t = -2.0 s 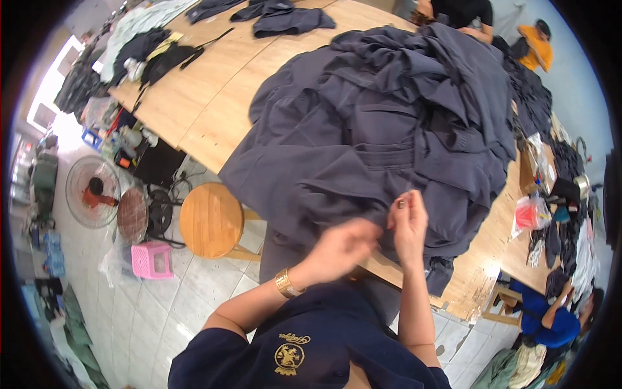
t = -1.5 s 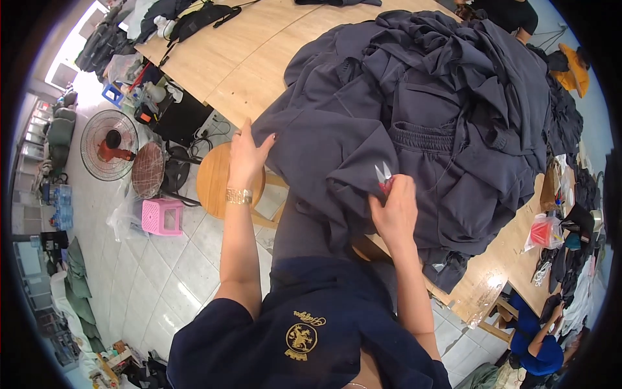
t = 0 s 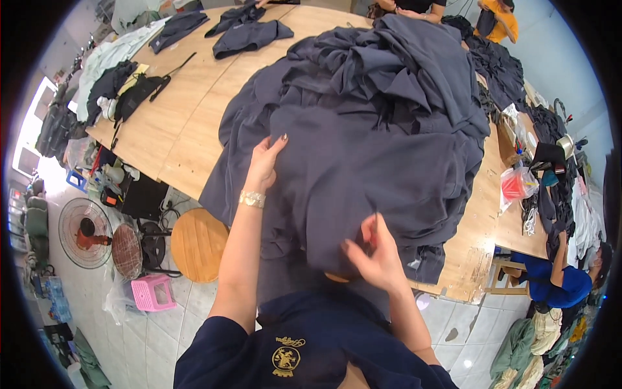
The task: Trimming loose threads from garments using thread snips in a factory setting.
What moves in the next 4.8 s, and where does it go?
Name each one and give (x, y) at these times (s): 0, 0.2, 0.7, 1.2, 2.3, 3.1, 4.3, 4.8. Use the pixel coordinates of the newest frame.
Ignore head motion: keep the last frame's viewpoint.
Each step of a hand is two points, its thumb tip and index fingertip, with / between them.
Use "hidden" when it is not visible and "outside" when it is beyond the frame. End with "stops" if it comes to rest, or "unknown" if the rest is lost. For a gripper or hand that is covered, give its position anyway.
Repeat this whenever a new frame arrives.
red-handled thread snips: (373, 226) (435, 248) (424, 207) (379, 218) (378, 250) (362, 235) (361, 238) (350, 235)
dark gray jogger pants: (335, 190) (326, 202) (309, 217) (294, 219) (305, 215) (303, 211) stops
left hand: (277, 134)/(274, 132) (208, 117)/(209, 109) (348, 239)/(349, 222) (318, 237)/(328, 237) (321, 219)/(328, 229) (322, 224)/(333, 233) (324, 210)/(327, 225) (321, 212)/(332, 225)
right hand: (348, 242)/(368, 236) (384, 270)/(414, 257) (393, 214)/(409, 215) (352, 223)/(367, 214) (348, 263)/(367, 259) (343, 230)/(358, 228) (350, 242)/(363, 242) (341, 241)/(360, 243)

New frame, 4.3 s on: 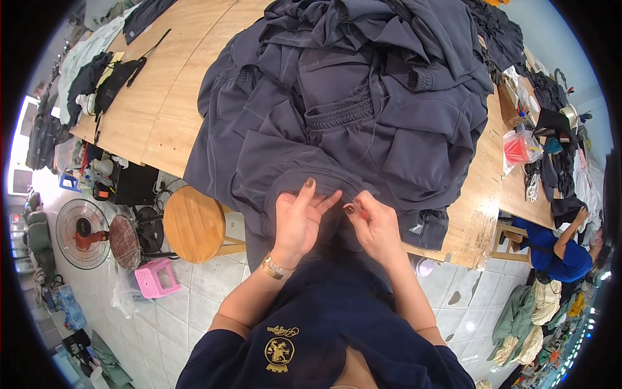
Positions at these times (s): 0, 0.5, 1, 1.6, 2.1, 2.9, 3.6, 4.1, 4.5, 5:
red-handled thread snips: (356, 205) (343, 203) (339, 201) (342, 202) (364, 188) (364, 182) (367, 186) (374, 181) (362, 187) (371, 176)
left hand: (312, 176)/(317, 193) (309, 179)/(322, 193) (309, 183)/(325, 190) (309, 183)/(322, 193) (310, 183)/(324, 191) (324, 189)/(331, 194) (329, 188)/(331, 184) (331, 193)/(335, 187) (330, 193)/(331, 185) (330, 194)/(331, 182)
right hand: (344, 210)/(359, 209) (334, 210)/(355, 210) (331, 209)/(353, 211) (332, 208)/(354, 209) (345, 197)/(356, 203) (344, 194)/(343, 195) (351, 191)/(350, 189) (350, 190)/(349, 191) (346, 190)/(347, 188) (350, 186)/(347, 186)

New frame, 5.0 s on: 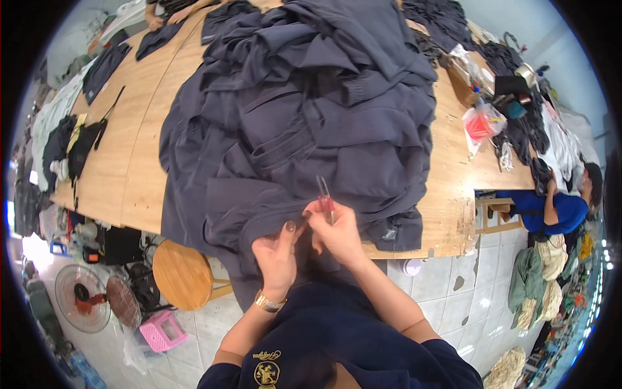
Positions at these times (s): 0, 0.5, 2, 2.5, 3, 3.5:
red-handled thread snips: (326, 199) (290, 202) (317, 217) (325, 209) (326, 220) (314, 226)
dark gray jogger pants: (258, 216) (249, 162) (249, 218) (251, 213) stops
left hand: (290, 226)/(289, 214) (278, 214)/(274, 210) (280, 218)/(282, 214) (289, 223)/(285, 215) (276, 215)/(276, 209) (278, 217)/(278, 212)
right hand: (307, 214)/(305, 215) (289, 212)/(294, 208) (306, 225)/(304, 220) (308, 222)/(308, 221) (313, 225)/(326, 224) (306, 234)/(322, 230)

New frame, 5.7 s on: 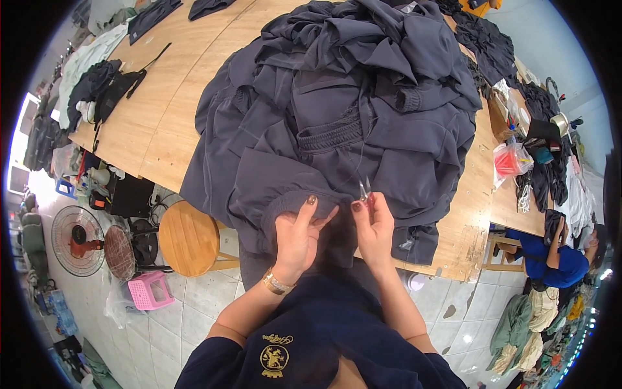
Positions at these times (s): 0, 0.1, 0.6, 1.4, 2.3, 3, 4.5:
red-handled thread snips: (366, 195) (354, 201) (350, 215) (343, 218) (349, 204) (345, 213) (344, 206)
right hand: (351, 203)/(360, 209) (333, 207)/(346, 207) (340, 218)/(351, 221) (332, 222)/(350, 223) (334, 208)/(342, 200) (337, 218)/(352, 218) (334, 212)/(349, 213)

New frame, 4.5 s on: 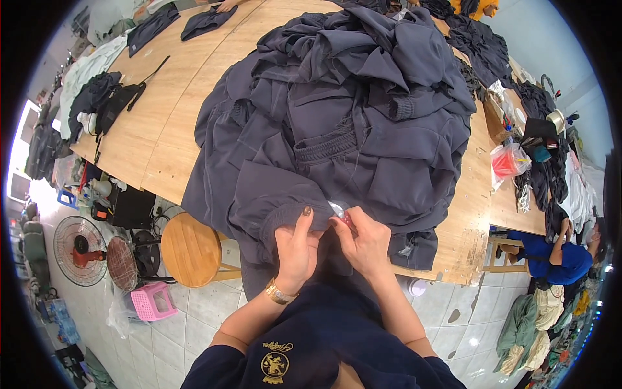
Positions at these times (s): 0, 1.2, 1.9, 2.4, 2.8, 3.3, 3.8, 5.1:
red-handled thread snips: (342, 214) (360, 202) (341, 215) (351, 207) (349, 204) (349, 205) (347, 212) (359, 204)
right hand: (333, 220)/(348, 221) (343, 204)/(344, 204) (330, 223)/(346, 222) (336, 214)/(350, 212) (332, 212)/(337, 213) (333, 213)/(336, 215) (336, 211)/(341, 206) (340, 208)/(345, 209)

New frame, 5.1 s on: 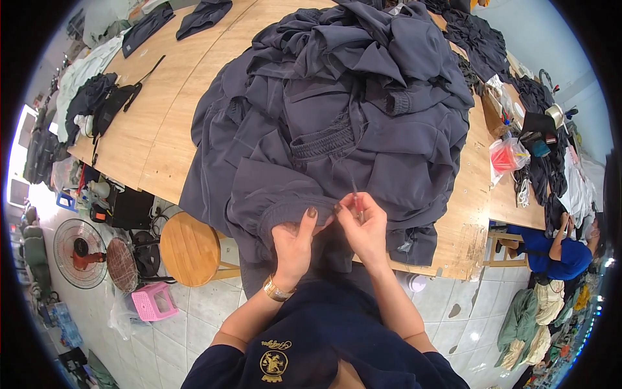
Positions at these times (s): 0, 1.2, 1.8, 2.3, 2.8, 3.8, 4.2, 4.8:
red-handled thread snips: (357, 200) (340, 217) (348, 211) (356, 199) (348, 217) (357, 219) (365, 199) (362, 196)
dark gray jogger pants: (278, 199) (277, 199) (280, 198) (287, 198) (285, 200) (289, 196) stops
left hand: (311, 208)/(320, 210) (304, 208)/(318, 211) (307, 215)/(318, 211) (300, 204)/(309, 206) (274, 192)/(278, 184) (276, 191)/(284, 188) (294, 199)/(304, 192) (314, 205)/(319, 196)
right hand: (338, 205)/(342, 206) (330, 221)/(347, 223) (331, 214)/(341, 197) (345, 206)/(339, 203) (332, 223)/(349, 213) (343, 228)/(352, 224) (354, 203)/(359, 197) (343, 205)/(347, 208)

